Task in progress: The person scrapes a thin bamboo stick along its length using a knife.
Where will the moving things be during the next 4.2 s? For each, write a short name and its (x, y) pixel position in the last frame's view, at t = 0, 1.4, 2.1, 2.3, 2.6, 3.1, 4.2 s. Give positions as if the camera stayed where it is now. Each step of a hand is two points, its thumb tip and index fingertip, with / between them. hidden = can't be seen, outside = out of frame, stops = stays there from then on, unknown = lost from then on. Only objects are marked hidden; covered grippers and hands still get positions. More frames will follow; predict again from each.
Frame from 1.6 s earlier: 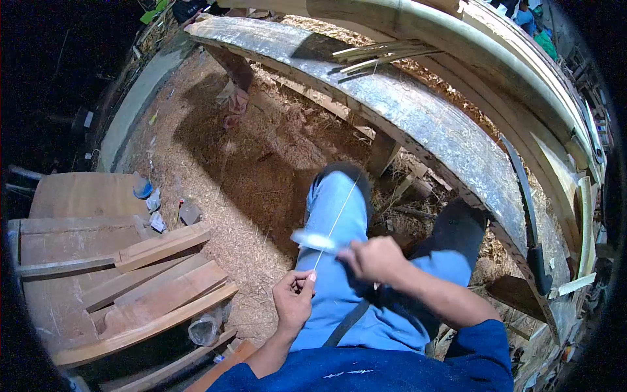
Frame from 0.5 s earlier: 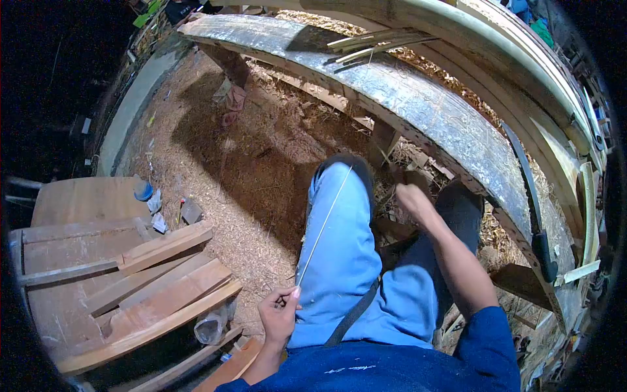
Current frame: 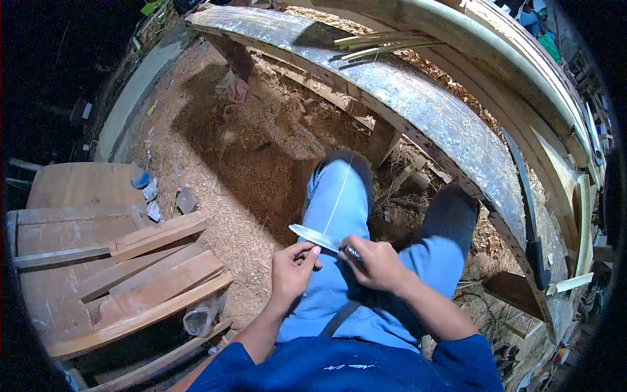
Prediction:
thin bamboo stick: (333, 214) (339, 223) (337, 226) (337, 225) (337, 226) (336, 226) (312, 246)
small steel knife: (328, 244) (325, 250) (341, 227) (333, 241) (333, 241) (327, 243) (346, 221)
left hand: (316, 249)/(319, 247) (314, 259)/(316, 258) (313, 258)/(316, 258) (313, 258)/(316, 258) (312, 258)/(315, 259) (310, 258)/(314, 259) (263, 288)/(264, 287)
right hand: (344, 258)/(348, 248) (346, 272)/(344, 258) (351, 249)/(354, 243) (351, 261)/(355, 250) (350, 257)/(354, 251) (346, 263)/(350, 253) (356, 237)/(366, 236)

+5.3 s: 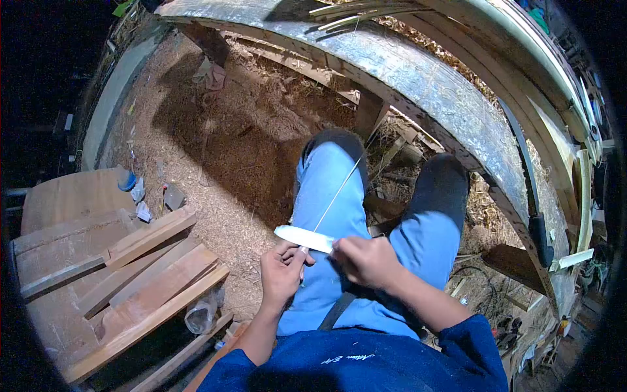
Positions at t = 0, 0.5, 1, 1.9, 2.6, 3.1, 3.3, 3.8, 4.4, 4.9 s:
thin bamboo stick: (328, 209) (324, 214) (317, 225) (305, 236) (295, 225) (303, 217) (313, 220) (310, 226) stops
small steel knife: (318, 243) (323, 234) (339, 197) (331, 196) (334, 200) (337, 201) (329, 206) (341, 187) (331, 201) (334, 196)
left hand: (306, 247)/(309, 244) (304, 251)/(308, 247) (282, 275)/(287, 269) (264, 289)/(268, 286) (231, 262)/(237, 262) (265, 253)/(273, 256) (288, 270)/(295, 273) (286, 277)/(291, 277) stops
right hand: (338, 261)/(340, 248) (338, 253)/(345, 244) (350, 216)/(356, 210) (347, 214)/(355, 211) (344, 217)/(355, 215) (347, 218)/(357, 214) (341, 222)/(352, 218) (352, 204)/(361, 202) (343, 219)/(353, 216) (349, 212)/(358, 212)

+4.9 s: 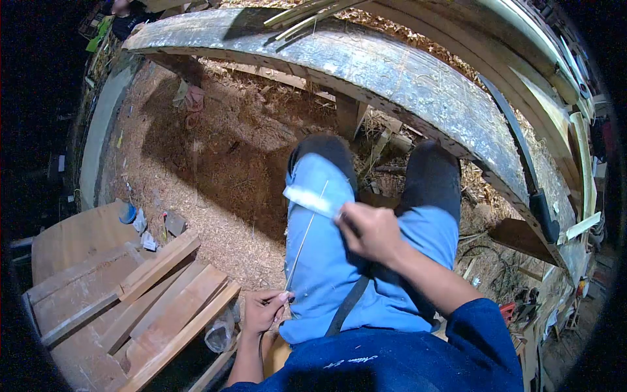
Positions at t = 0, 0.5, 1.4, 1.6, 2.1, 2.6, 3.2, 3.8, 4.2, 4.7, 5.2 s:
small steel knife: (322, 207) (315, 231) (336, 194) (332, 196) (350, 183) (328, 207) (319, 226) (332, 200) (318, 226) stops
left hand: (286, 294)/(292, 294) (291, 293)/(294, 289) (284, 292)/(290, 289) (283, 293)/(289, 290) (284, 294)/(292, 296) (278, 295)/(289, 297) stops
right hand: (339, 221)/(349, 218) (332, 244)/(340, 239) (345, 207)/(356, 206) (345, 212)/(354, 210) (360, 198)/(366, 199) (342, 222)/(352, 218) (335, 240)/(345, 233) (342, 215)/(353, 211) (334, 240)/(345, 237) stops

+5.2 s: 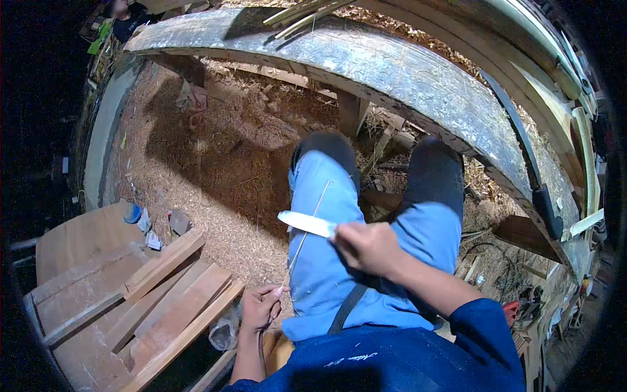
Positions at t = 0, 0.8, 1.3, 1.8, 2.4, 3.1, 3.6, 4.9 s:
thin bamboo stick: (303, 238) (304, 236) (304, 237) (321, 217) (322, 214) (312, 235) (314, 231) (320, 225)
small steel knife: (318, 227) (324, 220) (341, 194) (339, 194) (312, 232) (318, 215) (313, 228) (356, 173)
left hand: (279, 289)/(287, 289) (279, 289)/(286, 289) (278, 288)/(285, 290) (303, 255)/(312, 259) (307, 244)/(316, 250) (292, 274)/(302, 280) (296, 270)/(305, 275) (294, 272)/(305, 276)
right hand: (337, 240)/(348, 236) (338, 235)/(349, 231) (352, 208)/(362, 207) (353, 206)/(359, 201) (333, 246)/(337, 241) (336, 230)/(344, 225) (334, 243)/(341, 235) (345, 189)/(345, 203)

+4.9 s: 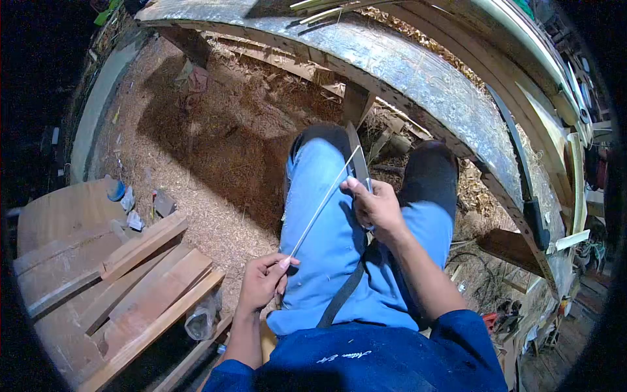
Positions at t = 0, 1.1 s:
small steel knife: (360, 166) (382, 169)
left hand: (287, 260)/(297, 265) (299, 243)/(305, 244)
right hand: (348, 179)/(345, 194) (364, 186)/(360, 190)

